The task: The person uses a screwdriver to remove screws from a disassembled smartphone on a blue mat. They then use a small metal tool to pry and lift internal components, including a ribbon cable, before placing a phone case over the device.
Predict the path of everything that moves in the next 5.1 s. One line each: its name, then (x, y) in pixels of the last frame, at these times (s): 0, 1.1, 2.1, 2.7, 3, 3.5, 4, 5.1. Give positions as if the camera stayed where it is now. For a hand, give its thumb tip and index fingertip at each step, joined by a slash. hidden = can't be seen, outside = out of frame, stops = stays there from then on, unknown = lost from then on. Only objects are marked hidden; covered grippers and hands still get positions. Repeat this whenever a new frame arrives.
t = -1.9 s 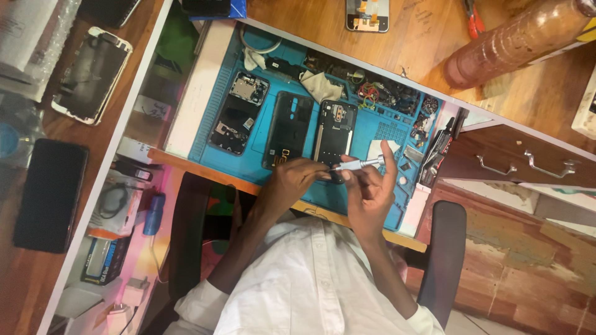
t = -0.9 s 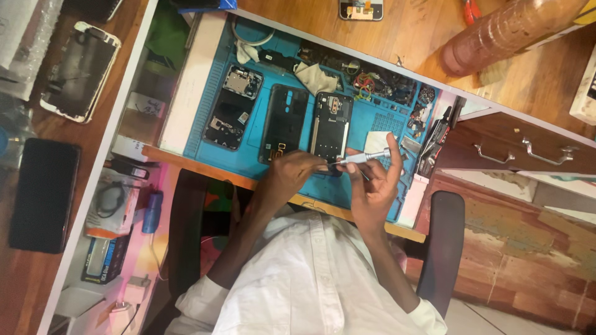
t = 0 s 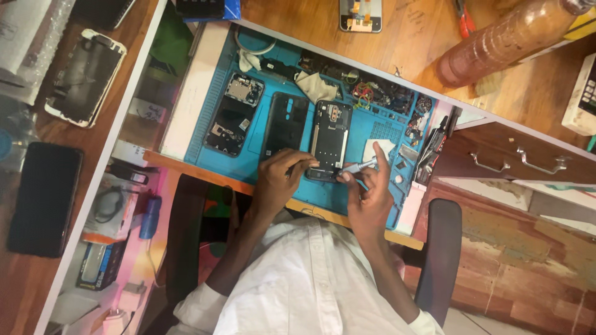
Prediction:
silver precision screwdriver: (359, 167) (342, 173) (341, 172) (339, 172) (343, 172) (342, 171) (339, 172) (344, 162)
left hand: (311, 160)/(311, 158) (312, 162)/(314, 156) (311, 162)/(314, 155) (320, 172)/(315, 165) stops
right hand: (347, 174)/(377, 145) (350, 182)/(344, 160) (347, 181)/(344, 159) (344, 181)/(340, 160) (341, 179)/(348, 156) (352, 182)/(346, 157) (343, 179)/(342, 157) (338, 168)/(365, 140)

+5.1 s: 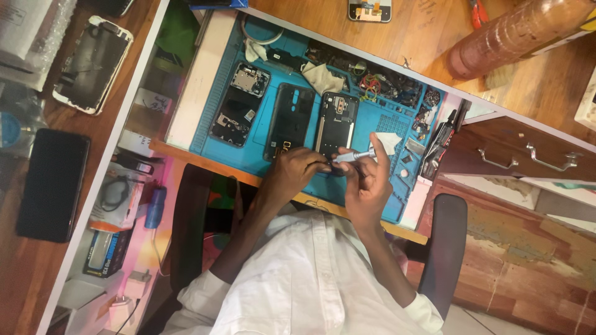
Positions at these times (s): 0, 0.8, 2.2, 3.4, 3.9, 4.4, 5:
silver precision screwdriver: (351, 156) (351, 157) (336, 162) stops
left hand: (324, 165)/(324, 160) (323, 163)/(324, 158) (313, 150)/(318, 138) (311, 163)/(311, 156) (305, 156)/(313, 147) (311, 160)/(313, 146) (304, 155)/(314, 147)
right hand: (345, 162)/(374, 134) (346, 163)/(371, 136) (338, 170)/(338, 146) (339, 173)/(337, 147) (347, 168)/(337, 143) (338, 165)/(339, 141) (345, 165)/(337, 139)

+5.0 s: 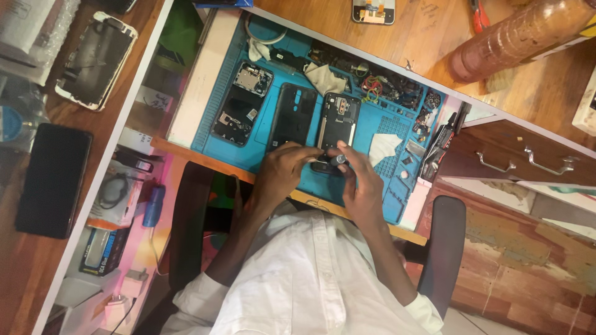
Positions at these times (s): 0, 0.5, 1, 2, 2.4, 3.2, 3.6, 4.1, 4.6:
silver precision screwdriver: (339, 159) (348, 153) (342, 152) (316, 167) (319, 164) (320, 166) (320, 162) (320, 165) (335, 152)
left hand: (308, 157)/(317, 148) (314, 165)/(318, 150) (314, 165)/(317, 150) (285, 135)/(289, 123) (267, 128)/(267, 114) (286, 136)/(284, 127) (304, 166)/(306, 142) (309, 166)/(316, 150) (302, 140)/(302, 125)
right hand: (349, 166)/(342, 141) (344, 159)/(373, 129) (340, 159)/(366, 129) (333, 178)/(319, 152) (331, 172)/(321, 150) (329, 174)/(322, 148) (327, 173)/(322, 150) (327, 175)/(322, 151) (341, 154)/(353, 126)

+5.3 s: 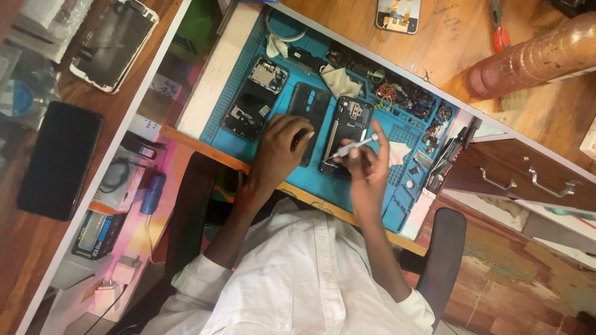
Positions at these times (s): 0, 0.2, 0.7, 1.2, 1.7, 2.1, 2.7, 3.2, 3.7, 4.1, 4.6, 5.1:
silver precision screwdriver: (352, 147) (369, 142) (382, 143) (383, 140) (399, 133) (384, 130) stops
small gold ribbon cable: (295, 150) (295, 150) (295, 150) (295, 150) (295, 150) (294, 155) (292, 157) (310, 139) (343, 112) (342, 107) stops
left hand: (310, 134)/(307, 127) (311, 134)/(309, 129) (279, 138)/(287, 128) (281, 150)/(285, 145) (283, 154)/(288, 149) (283, 158)/(288, 154) (276, 155)/(288, 151) (292, 140)/(301, 133) (315, 124)/(321, 118) (331, 105)/(322, 115) (333, 109)/(327, 112) (334, 110)/(327, 111)
right hand: (351, 150)/(374, 122) (372, 144)/(389, 122) (372, 147)/(381, 124) (377, 143)/(386, 122) (378, 140)/(396, 120) (373, 139)/(392, 121) (332, 136)/(328, 122) (320, 156)/(313, 142) (348, 115)/(347, 112) (351, 114)/(349, 111) (349, 113)/(347, 114) (349, 114)/(348, 116)

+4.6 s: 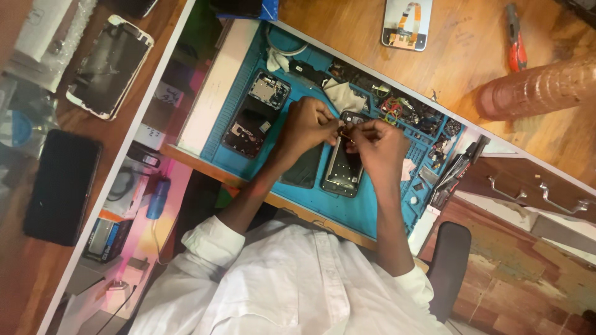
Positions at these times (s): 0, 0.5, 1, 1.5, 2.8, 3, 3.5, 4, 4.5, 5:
left hand: (339, 122)/(332, 125) (340, 124)/(333, 124) (343, 125)/(336, 124) (342, 124)/(333, 123) (340, 139)/(348, 122) (343, 149)/(346, 136) (338, 140)/(340, 134) (314, 120)/(319, 114) (327, 129)/(327, 121) (338, 127)/(337, 119)
right hand: (355, 129)/(354, 129) (355, 130)/(355, 131) (354, 128)/(353, 131) (354, 129)/(354, 130) (358, 140)/(353, 135) (359, 140)/(354, 133) (358, 142)/(350, 136) (361, 120)/(361, 112) (352, 120)/(352, 117) (356, 130)/(357, 124)

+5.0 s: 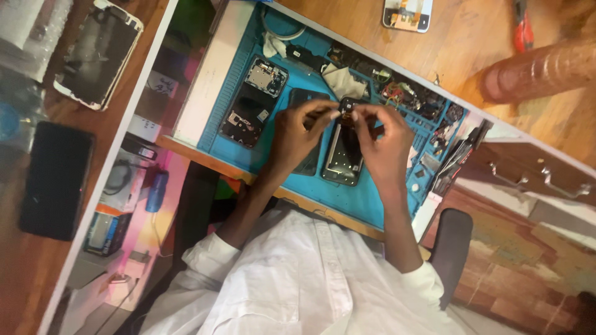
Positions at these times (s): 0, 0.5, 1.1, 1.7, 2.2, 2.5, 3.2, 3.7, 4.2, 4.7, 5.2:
left hand: (336, 114)/(335, 105) (315, 106)/(314, 100) (323, 115)/(323, 106) (329, 106)/(343, 103) (326, 116)/(329, 115) (327, 114)/(328, 115) (324, 105)/(335, 103) (331, 109)/(335, 105) (329, 99)/(340, 101) (337, 105)/(335, 102) (338, 110)/(340, 104)
right hand: (354, 116)/(355, 109) (344, 118)/(347, 111) (339, 117)/(353, 98) (352, 115)/(356, 101) stops

